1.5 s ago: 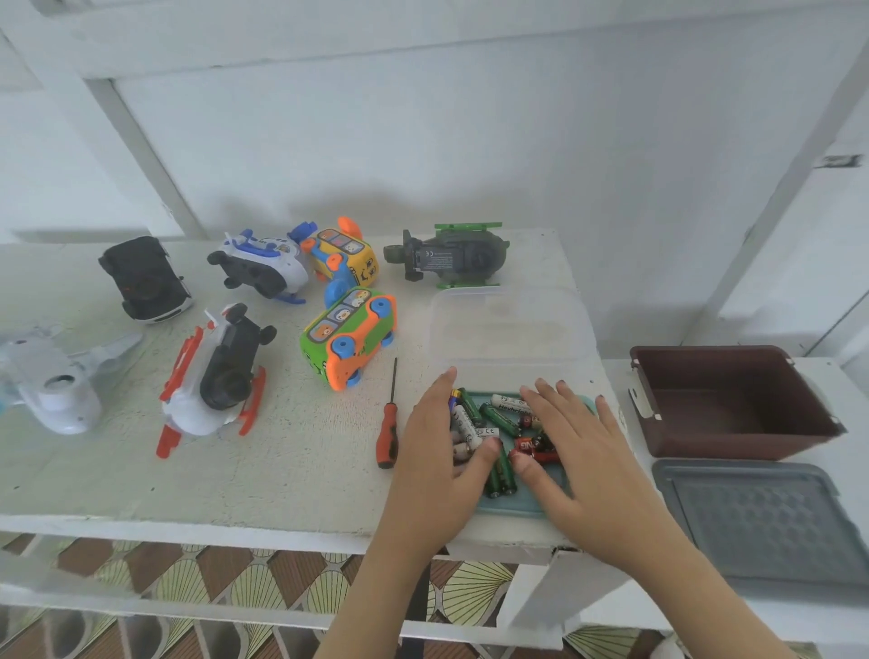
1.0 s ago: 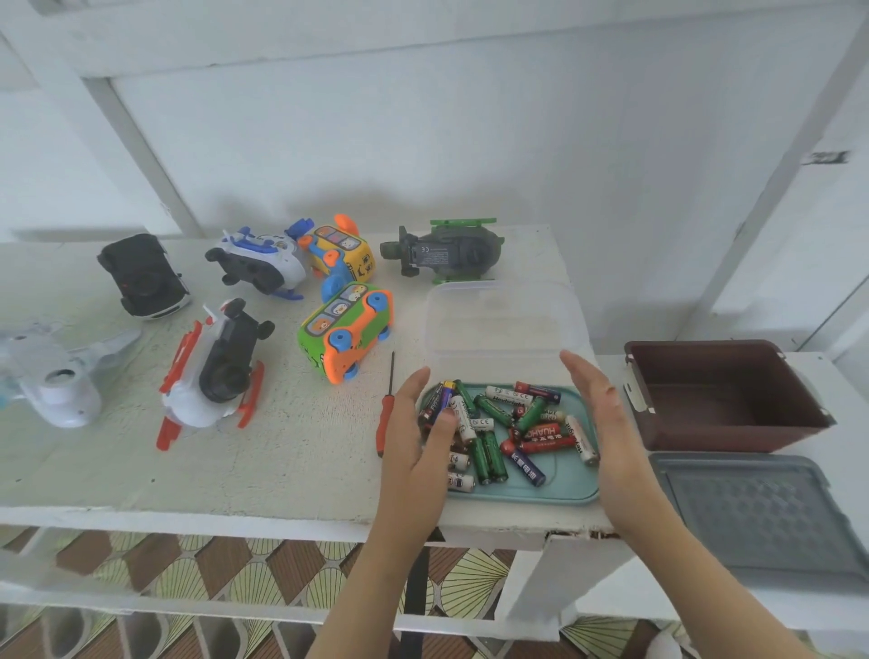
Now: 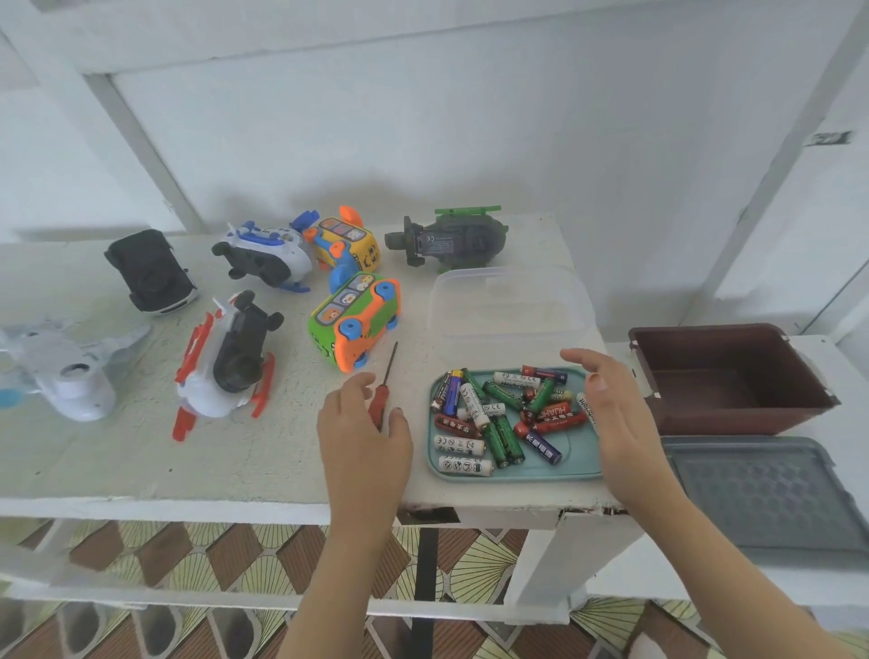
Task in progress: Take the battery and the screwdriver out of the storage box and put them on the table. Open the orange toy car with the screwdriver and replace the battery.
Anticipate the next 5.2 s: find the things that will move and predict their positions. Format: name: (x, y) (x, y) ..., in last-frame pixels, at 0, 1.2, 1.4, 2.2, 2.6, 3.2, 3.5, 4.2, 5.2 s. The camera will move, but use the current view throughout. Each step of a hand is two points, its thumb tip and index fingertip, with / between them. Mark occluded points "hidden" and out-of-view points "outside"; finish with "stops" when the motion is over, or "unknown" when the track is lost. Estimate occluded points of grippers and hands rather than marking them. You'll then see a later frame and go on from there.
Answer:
red-handled screwdriver: (382, 394) (477, 333) (477, 316) (414, 293) (395, 282) (370, 274) (368, 276) (368, 270) (355, 284)
orange and green toy car with blue wheels: (354, 321) (358, 307) (359, 301) (348, 340) (350, 337) (343, 336) (341, 337) (342, 338) (334, 331)
left hand: (390, 408)/(373, 374) (364, 330)/(315, 289) (362, 317)/(348, 304) (339, 353)/(340, 393) (372, 349)/(310, 311) (386, 370)/(306, 319) (389, 364)/(302, 321) (353, 382)/(297, 343) (363, 370)/(292, 340)
right hand: (597, 375)/(559, 351) (493, 333)/(472, 352) (483, 319)/(486, 315) (420, 268)/(418, 255) (397, 256)/(393, 230) (373, 252)/(361, 230) (370, 256)/(356, 231) (374, 251)/(364, 224) (361, 265)/(351, 238)

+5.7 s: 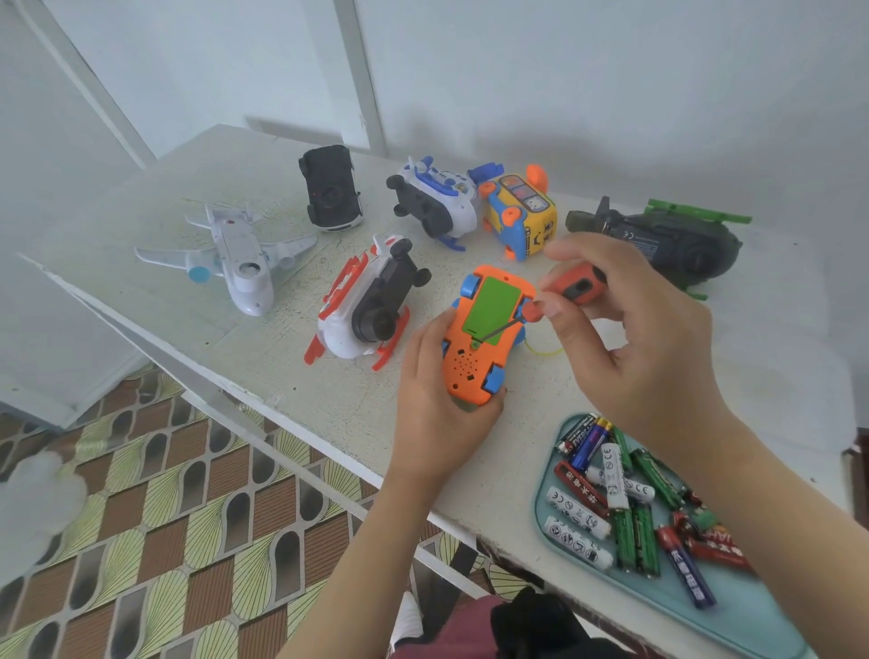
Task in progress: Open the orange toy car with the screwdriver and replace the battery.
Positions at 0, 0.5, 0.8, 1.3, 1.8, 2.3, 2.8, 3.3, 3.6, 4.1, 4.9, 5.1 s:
red-handled screwdriver: (538, 308) (537, 315) (538, 315) (539, 306) (529, 309) (527, 296) (537, 289) (534, 288) (529, 291) (524, 295) (520, 296) (521, 283)
left hand: (497, 388)/(453, 314) (514, 378)/(458, 310) (512, 383)/(462, 311) (507, 379)/(457, 308) stops
right hand: (550, 287)/(551, 247) (549, 293)/(550, 256) (549, 296)/(541, 243) (572, 262)/(575, 218) (548, 258)/(546, 231) (559, 252)/(529, 241) (571, 231)/(550, 223) (568, 238)/(542, 212) (555, 232)/(544, 212) (542, 225)/(530, 211) (528, 235)/(520, 202) (556, 235)/(521, 217)

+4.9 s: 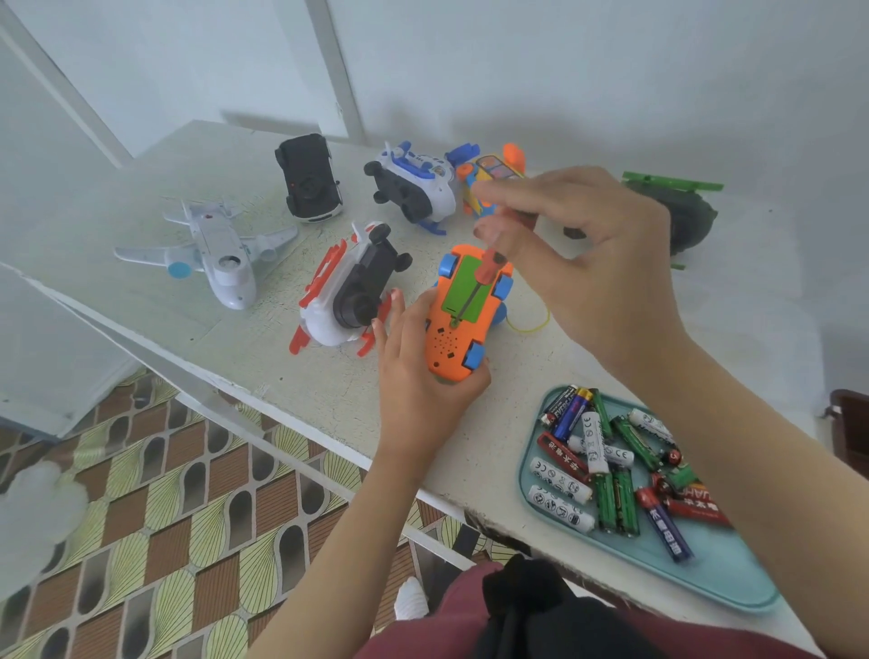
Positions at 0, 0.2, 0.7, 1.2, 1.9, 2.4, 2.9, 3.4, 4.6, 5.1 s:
red-handled screwdriver: (487, 268) (491, 256) (482, 252) (473, 258) (488, 258) (476, 263) (469, 266) (475, 273) (487, 269) (476, 265)
left hand: (482, 354)/(433, 290) (481, 354)/(432, 290) (483, 355)/(436, 290) (485, 355)/(439, 291) (481, 352)/(431, 288) (496, 353)/(428, 289) (499, 366)/(441, 297) (479, 365)/(437, 297) stops
right hand: (491, 206)/(481, 173) (521, 206)/(486, 190) (503, 186)/(461, 184) (475, 199)/(449, 186) (496, 210)/(485, 168) (469, 241)/(475, 163) (437, 240)/(436, 206) (482, 223)/(457, 207) (499, 186)/(473, 189) (490, 217)/(463, 175)

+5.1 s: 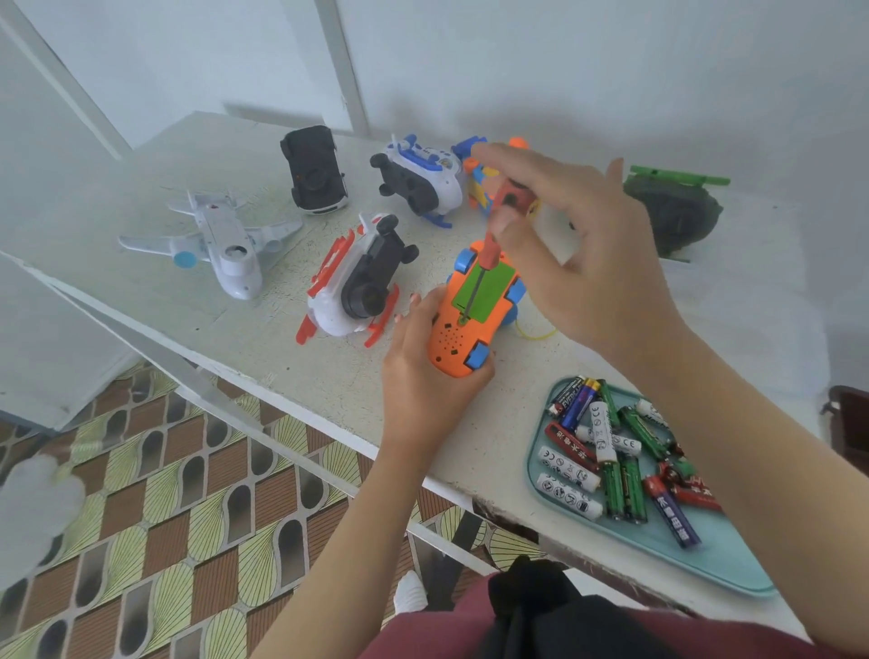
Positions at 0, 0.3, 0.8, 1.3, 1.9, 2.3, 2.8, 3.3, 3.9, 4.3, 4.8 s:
red-handled screwdriver: (490, 251) (499, 263) (507, 279) (495, 280) (494, 264) (493, 269) (489, 271) (519, 268) (534, 353) (514, 338) (512, 335)
orange and green toy car with blue wheels: (474, 308) (475, 311) (454, 304) (453, 309) (445, 306) (444, 305) (444, 306) (458, 309) (450, 318) (438, 313) (436, 314)
left hand: (485, 353)/(441, 289) (480, 357)/(441, 291) (455, 354)/(424, 293) (455, 358)/(429, 299) (454, 356)/(418, 289) (453, 357)/(415, 292) (453, 354)/(414, 291) (442, 357)/(436, 288) (437, 366)/(427, 296) (435, 366)/(411, 294) (434, 368)/(411, 295)
right hand: (506, 203)/(480, 162) (513, 248)/(499, 199) (529, 232)/(533, 199) (495, 233)/(490, 216) (517, 222)/(511, 184) (505, 221)/(503, 190) (497, 214)/(488, 208) (555, 211)/(527, 193) (532, 333)/(527, 382) (506, 330)/(520, 369) (519, 344)/(517, 346)

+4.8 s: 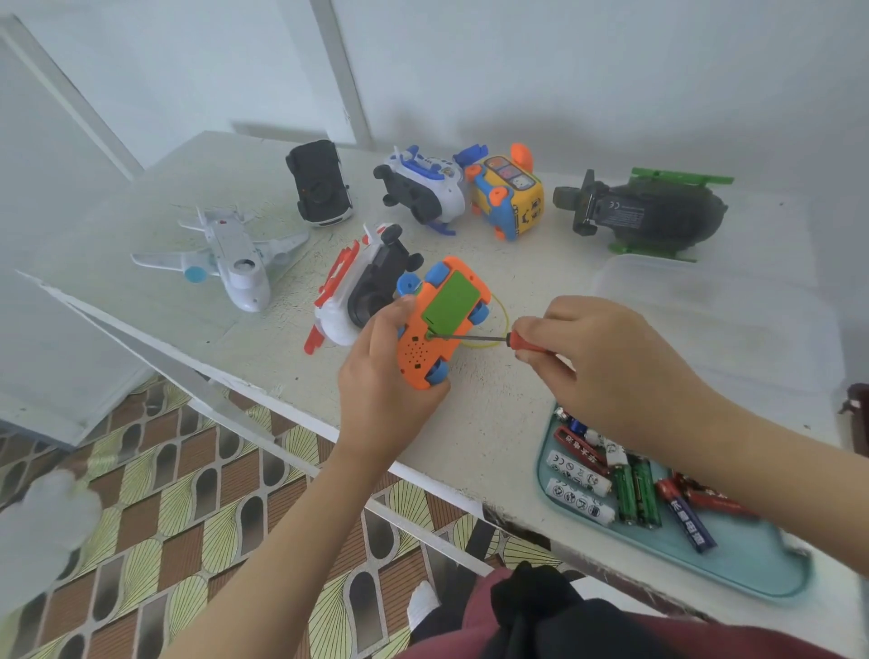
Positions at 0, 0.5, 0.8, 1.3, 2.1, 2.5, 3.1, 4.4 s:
red-handled screwdriver: (517, 340) (544, 363) (530, 345) (535, 321) (518, 353) (528, 343) (536, 379) (527, 390)
orange and green toy car with blue wheels: (441, 321) (461, 331) (457, 318) (456, 308) (450, 323) (455, 316) (461, 330) (458, 332)
left hand: (440, 375)/(416, 303) (447, 377)/(436, 308) (449, 371)/(433, 302) (448, 357)/(431, 290) (441, 375)/(424, 305) (446, 364)/(428, 298) (447, 374)/(435, 312) (448, 383)/(428, 313)
right hand: (525, 348)/(523, 351) (530, 355)/(549, 386) (518, 339)/(535, 378) (540, 335)/(557, 341) (503, 350)/(523, 380) (526, 355)/(540, 351) (510, 358)/(514, 397) (502, 376)/(511, 398)

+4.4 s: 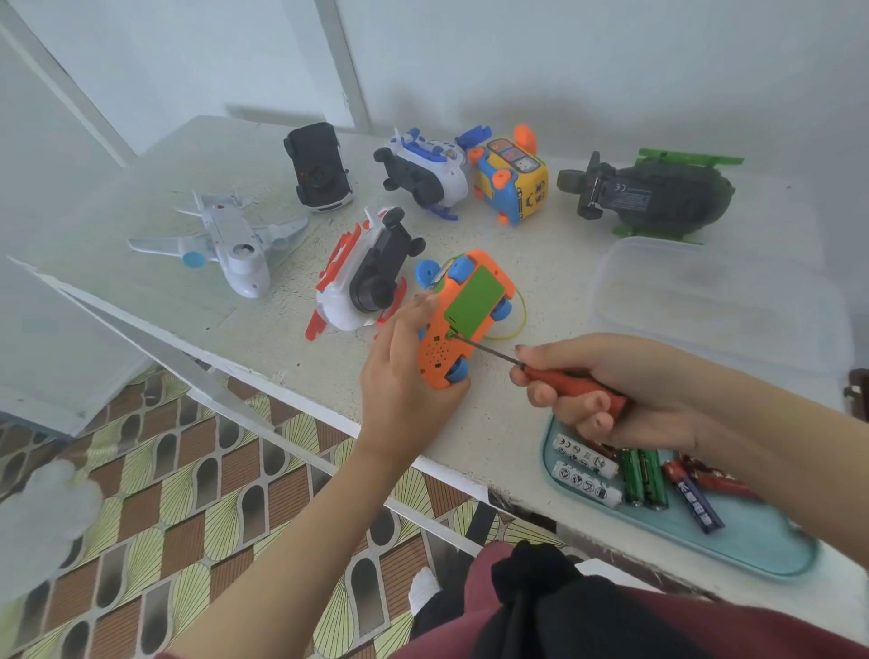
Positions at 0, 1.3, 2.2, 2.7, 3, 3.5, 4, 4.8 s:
red-handled screwdriver: (535, 372) (538, 275) (483, 241) (475, 254) (474, 258) (475, 259) (476, 259) (457, 249)
orange and green toy car with blue wheels: (463, 317) (459, 299) stops
left hand: (453, 369)/(434, 297) (482, 344)/(435, 288) (477, 348)/(433, 290) stops
right hand: (509, 359)/(519, 381) (534, 271)/(542, 266) (483, 212)/(485, 175) (477, 229)/(476, 198) (478, 235)/(474, 203) (481, 233)/(476, 203) (484, 229)/(479, 202) (458, 193)/(448, 150)

